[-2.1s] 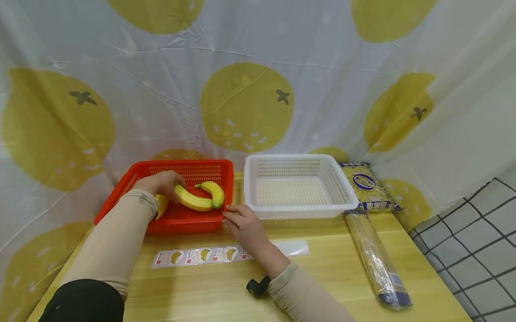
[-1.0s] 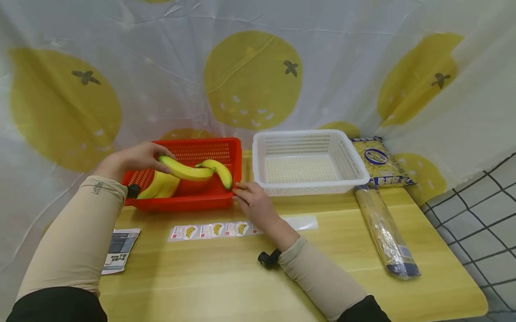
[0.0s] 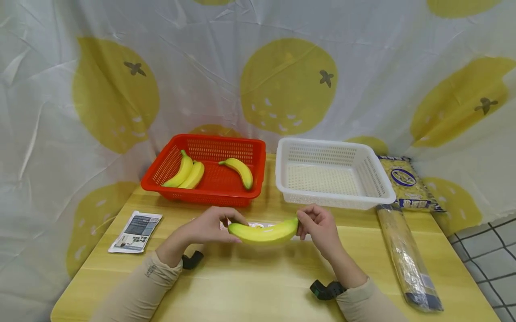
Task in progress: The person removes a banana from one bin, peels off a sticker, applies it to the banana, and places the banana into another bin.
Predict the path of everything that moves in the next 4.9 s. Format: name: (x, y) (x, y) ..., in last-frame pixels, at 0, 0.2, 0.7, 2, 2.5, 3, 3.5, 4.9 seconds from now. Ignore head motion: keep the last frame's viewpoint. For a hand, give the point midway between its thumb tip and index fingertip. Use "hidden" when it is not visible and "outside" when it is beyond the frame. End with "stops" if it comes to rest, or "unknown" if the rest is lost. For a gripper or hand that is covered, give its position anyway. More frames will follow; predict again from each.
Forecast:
yellow banana with green tips: (263, 233) (263, 253) (261, 265) stops
long white sticker backing strip: (264, 224) (264, 224) (264, 224) (260, 231) (261, 231) (271, 224) (276, 227) (306, 228)
banana picture sticker: (202, 226) (202, 226) (202, 226) (202, 226) (202, 226) hidden hidden (264, 222)
left hand: (238, 236) (239, 254) (236, 267) (239, 231) (241, 232) (231, 224) (229, 230) (253, 230)
right hand: (291, 215) (289, 233) (285, 247) (277, 234) (275, 230) (276, 233) (273, 229) (259, 230)

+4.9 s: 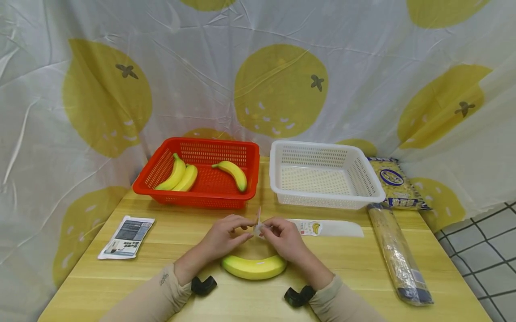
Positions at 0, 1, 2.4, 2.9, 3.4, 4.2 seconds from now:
banana picture sticker: (259, 223) (254, 232) (249, 216) (257, 224) (260, 234) (269, 224)
left hand: (248, 231) (247, 233) (233, 220) (241, 231) (244, 241) (249, 241)
right hand: (254, 231) (249, 236) (266, 224) (263, 220) (260, 229) (271, 220)

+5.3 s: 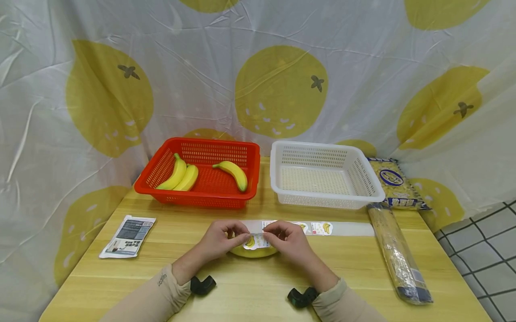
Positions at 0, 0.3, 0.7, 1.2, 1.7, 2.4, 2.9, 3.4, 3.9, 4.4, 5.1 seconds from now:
yellow banana with green tips: (255, 250) (255, 250) (255, 250) (255, 250) (255, 249) (256, 250) (256, 250) (256, 250) (256, 249) (257, 249) (291, 258)
banana picture sticker: (256, 241) (256, 243) (257, 245) (257, 246) (257, 245) (256, 246) (256, 247) (255, 247) (257, 246) (261, 248) (299, 256)
left hand: (242, 238) (243, 239) (244, 242) (244, 244) (244, 246) (245, 246) (247, 249) (247, 249) (245, 249) (242, 230) (272, 196)
right hand: (259, 234) (259, 237) (261, 240) (260, 241) (257, 241) (257, 248) (255, 249) (255, 248) (257, 248) (264, 251) (303, 260)

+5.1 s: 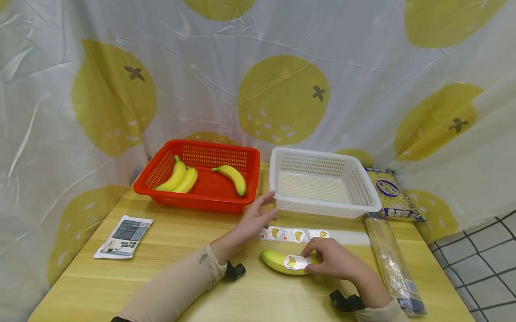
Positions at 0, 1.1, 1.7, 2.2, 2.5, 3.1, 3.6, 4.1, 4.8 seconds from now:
yellow banana with green tips: (288, 264) (304, 262) (309, 203) (305, 183) (300, 183) (298, 181) (298, 183) (298, 182) (305, 182)
banana picture sticker: (296, 262) (312, 262) (318, 204) (309, 182) (304, 182) (302, 179) (301, 181) (301, 179) hidden
right hand: (299, 266) (315, 267) (319, 212) (311, 186) (307, 185) (304, 181) (308, 184) (301, 177) (268, 179)

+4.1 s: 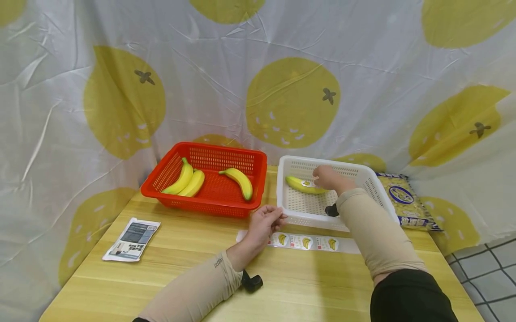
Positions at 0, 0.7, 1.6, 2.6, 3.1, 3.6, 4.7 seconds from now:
yellow banana: (195, 183) (195, 183) (195, 183) (195, 183) (195, 183) (203, 189) (210, 189)
left hand: (275, 210) (269, 205) (193, 133) (190, 149) (190, 176) (197, 185) (195, 182)
right hand: (309, 181) (274, 183) (242, 208) (244, 213) stops

